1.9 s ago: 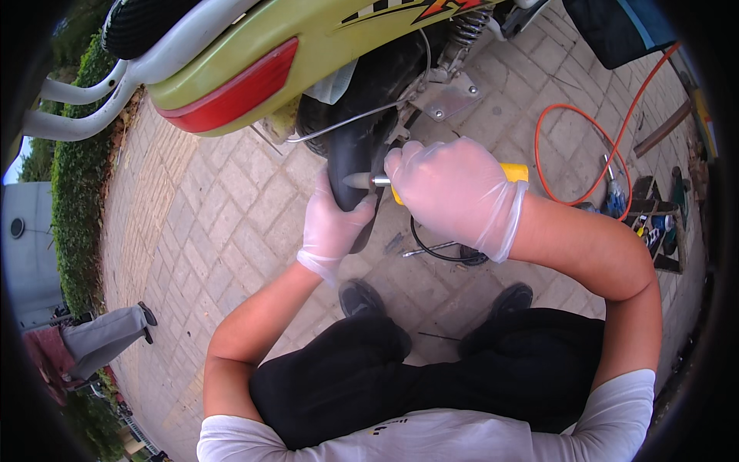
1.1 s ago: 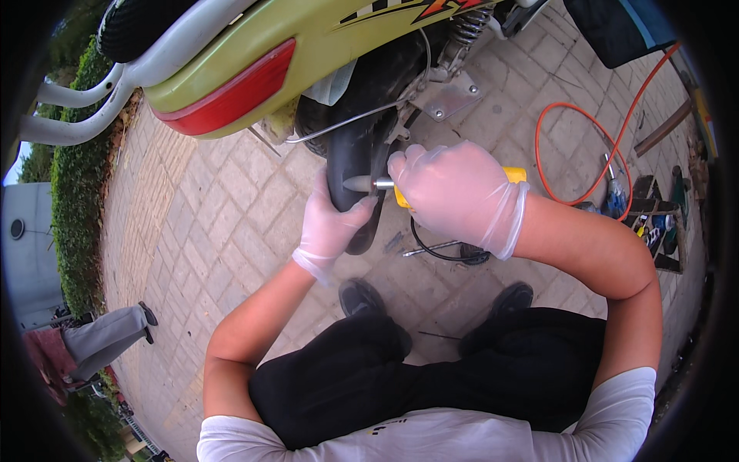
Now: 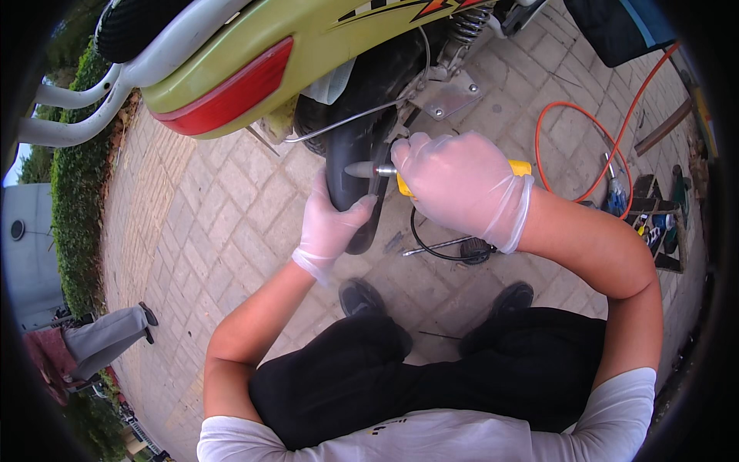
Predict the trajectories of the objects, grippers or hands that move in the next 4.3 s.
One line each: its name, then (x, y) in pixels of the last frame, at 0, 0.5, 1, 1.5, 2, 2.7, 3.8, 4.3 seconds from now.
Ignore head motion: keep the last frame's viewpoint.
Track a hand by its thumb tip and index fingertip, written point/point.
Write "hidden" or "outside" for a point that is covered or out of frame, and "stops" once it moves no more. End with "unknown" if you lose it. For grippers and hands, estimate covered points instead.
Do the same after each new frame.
yellow rotary grinder: (409, 179) (410, 184) (410, 186) (411, 193) (413, 193) (412, 197) stops
right hand: (420, 183)/(418, 170) (421, 186)/(419, 166) (420, 189)/(418, 166) (422, 193)/(419, 168) (424, 197)/(421, 172) (421, 200)/(420, 176) stops

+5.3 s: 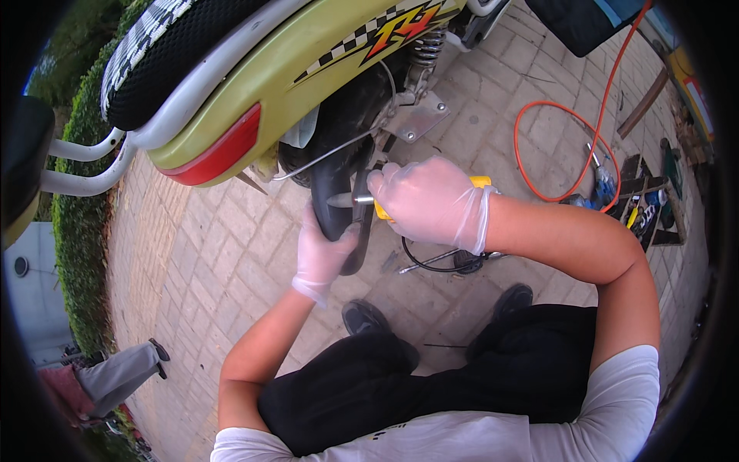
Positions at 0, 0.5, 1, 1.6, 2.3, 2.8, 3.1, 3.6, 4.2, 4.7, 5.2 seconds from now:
yellow rotary grinder: (387, 203) (411, 201) (411, 200) (411, 196) (410, 207) (410, 210) (417, 201) (408, 205) stops
left hand: (354, 227)/(326, 195) (356, 223)/(327, 192) (365, 231)/(358, 213) (364, 230)/(358, 214) (363, 229)/(356, 211) (365, 228)/(357, 208) (365, 225)/(349, 204) (365, 223)/(340, 201) stops
right hand: (395, 208)/(392, 189) (413, 213)/(409, 183) (411, 203)/(414, 187) (412, 200)/(414, 185) (413, 211)/(413, 197) (410, 212)/(411, 197) (414, 207)/(419, 190) (408, 209)/(411, 193) stops

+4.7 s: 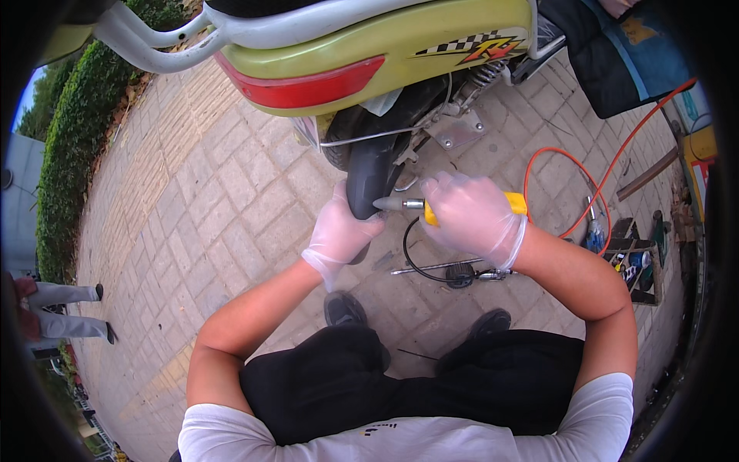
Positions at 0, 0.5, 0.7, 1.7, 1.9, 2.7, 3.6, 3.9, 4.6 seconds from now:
yellow rotary grinder: (436, 209) (436, 207) (434, 207) (427, 202) (425, 199) (428, 187) (430, 185) (432, 185) (433, 191)
left hand: (383, 217)/(357, 190) (384, 216)/(357, 187) (384, 215)/(357, 186) (383, 214)/(355, 181) (383, 216)/(355, 182) (383, 217)/(354, 184) (383, 217)/(363, 184) (379, 218)/(372, 192) (375, 218)/(376, 203)
right hand: (434, 209)/(440, 199) (434, 208)/(441, 198) (433, 209)/(440, 199) (434, 199)/(435, 191) (432, 197)/(433, 189) (431, 187)/(434, 174) (432, 186)/(437, 173) (433, 185)/(438, 171) (436, 193)/(439, 179)

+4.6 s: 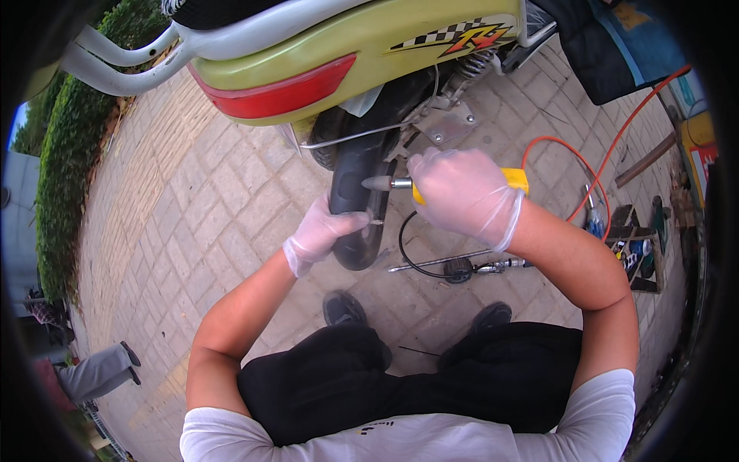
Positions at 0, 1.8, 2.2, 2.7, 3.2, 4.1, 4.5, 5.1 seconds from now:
yellow rotary grinder: (424, 188) (436, 196) (434, 198) (436, 189) (429, 192) (418, 210) (426, 204) (538, 244)
black rubber inner tube: (351, 196) (404, 186) (402, 187) (397, 188) (391, 186) (387, 183) (406, 180) (354, 220)
left hand: (366, 218)/(367, 203) (359, 219)/(362, 195) (359, 219)/(362, 195) (359, 218)/(362, 194) (362, 220)/(359, 199) (365, 216)/(350, 191) (357, 225)/(356, 202) (325, 262)/(317, 257)
right hand: (427, 189)/(430, 175) (417, 202)/(416, 190) (415, 204)/(415, 193) (415, 194)/(420, 182) (412, 196)/(414, 185) (404, 215)/(408, 204) (402, 214)/(410, 197) (488, 217)/(482, 225)

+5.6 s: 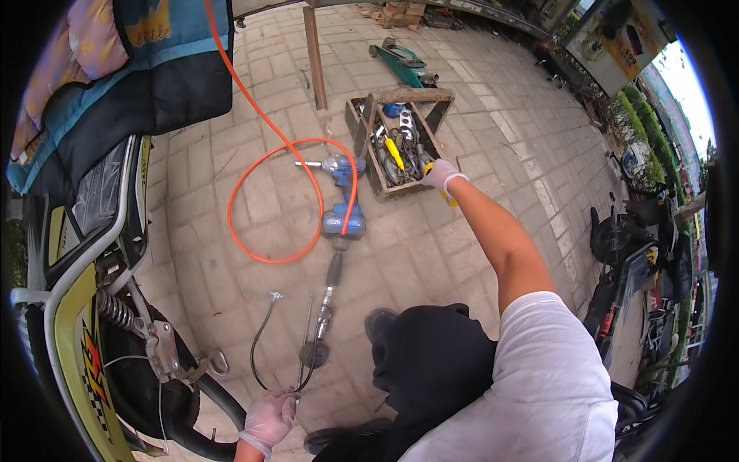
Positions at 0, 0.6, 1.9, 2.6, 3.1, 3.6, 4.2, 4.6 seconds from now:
yellow rotary grinder: (440, 184) (426, 170) stops
small glue tube: hidden hidden hidden (354, 175) (249, 416) (218, 440) stops
left hand: (294, 404)/(290, 388) (233, 312)/(228, 290) (311, 232)/(326, 210) (307, 354)/(297, 328) (259, 435)/(247, 431) (226, 452)/(230, 455) (218, 450)/(223, 449) (199, 452)/(227, 452)
right hand: (424, 181)/(433, 174) (320, 323)/(308, 318) (383, 124)/(383, 120) (371, 176)/(366, 169) (245, 408)/(244, 405) (196, 424)/(210, 440) (201, 420)/(210, 436) (201, 417)/(208, 436)

